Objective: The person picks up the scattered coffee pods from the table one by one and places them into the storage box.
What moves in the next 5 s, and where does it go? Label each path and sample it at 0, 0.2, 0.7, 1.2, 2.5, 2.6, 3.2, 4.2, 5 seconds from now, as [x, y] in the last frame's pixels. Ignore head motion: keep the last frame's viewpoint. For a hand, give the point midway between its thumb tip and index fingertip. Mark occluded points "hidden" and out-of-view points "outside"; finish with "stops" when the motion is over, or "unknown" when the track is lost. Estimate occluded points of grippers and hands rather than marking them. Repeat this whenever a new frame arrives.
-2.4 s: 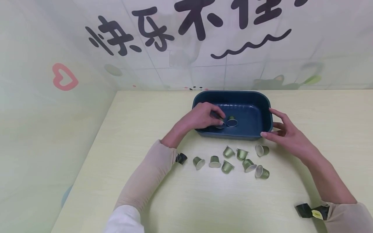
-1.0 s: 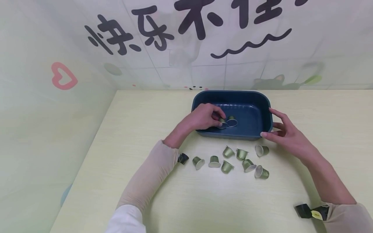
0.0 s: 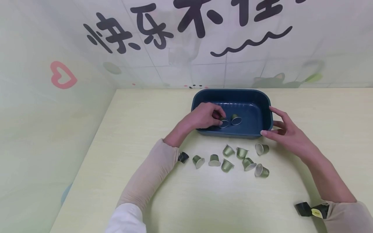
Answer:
left hand: [218, 122] [219, 121] [221, 119] [221, 113] [214, 125] [213, 126] [208, 131] [206, 146] [203, 152]

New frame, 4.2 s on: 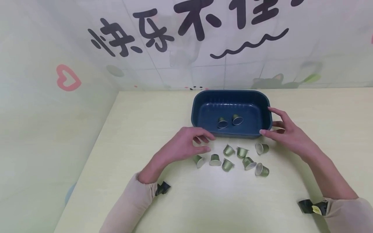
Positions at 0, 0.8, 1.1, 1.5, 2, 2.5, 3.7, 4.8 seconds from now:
green coffee pod: [199, 161] [199, 161] [199, 161] [199, 161] [199, 161] [199, 159] [200, 155] [200, 152]
left hand: [206, 145] [203, 151] [203, 153] [201, 155] [198, 158] [197, 161] [197, 158] [197, 154]

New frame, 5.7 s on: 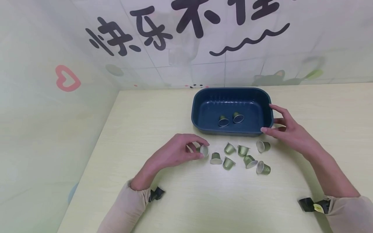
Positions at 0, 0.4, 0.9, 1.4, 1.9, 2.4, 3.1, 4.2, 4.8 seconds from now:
green coffee pod: [202, 150] [203, 149] [205, 147] [207, 143] [208, 138] [207, 128] [211, 118] [214, 116] [217, 117]
left hand: [200, 152] [200, 151] [202, 148] [202, 144] [203, 141] [203, 129] [207, 119] [209, 116] [213, 118]

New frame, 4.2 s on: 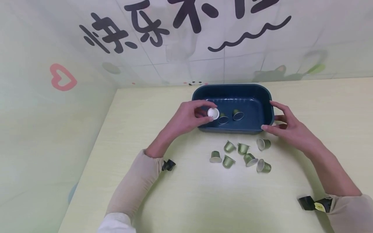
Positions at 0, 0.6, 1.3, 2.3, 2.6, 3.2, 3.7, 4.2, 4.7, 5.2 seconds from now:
green coffee pod: [213, 114] [216, 115] [218, 116] [223, 117] [222, 116] [222, 118] [220, 118] [221, 119] stops
left hand: [208, 114] [212, 116] [215, 117] [219, 117] [219, 118] [219, 118] [218, 118] [218, 119] [219, 119] [221, 115]

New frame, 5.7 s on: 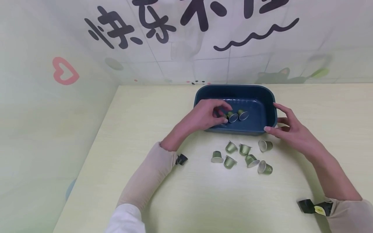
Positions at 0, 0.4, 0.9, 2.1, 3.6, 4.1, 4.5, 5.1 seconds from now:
green coffee pod: [217, 157] [217, 157] [217, 157] [217, 157] [218, 157] [219, 156] [220, 155] [221, 149]
left hand: [224, 116] [224, 120] [222, 128] [217, 152] [214, 160] [216, 158] [218, 156] [218, 150]

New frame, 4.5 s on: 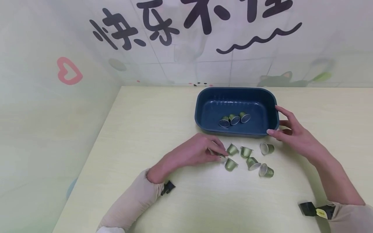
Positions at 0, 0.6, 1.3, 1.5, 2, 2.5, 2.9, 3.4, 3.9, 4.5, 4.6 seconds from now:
green coffee pod: [221, 157] [223, 151] [221, 137] [221, 133] [223, 129] [223, 122] stops
left hand: [219, 159] [219, 153] [218, 139] [218, 135] [218, 129] [218, 123] stops

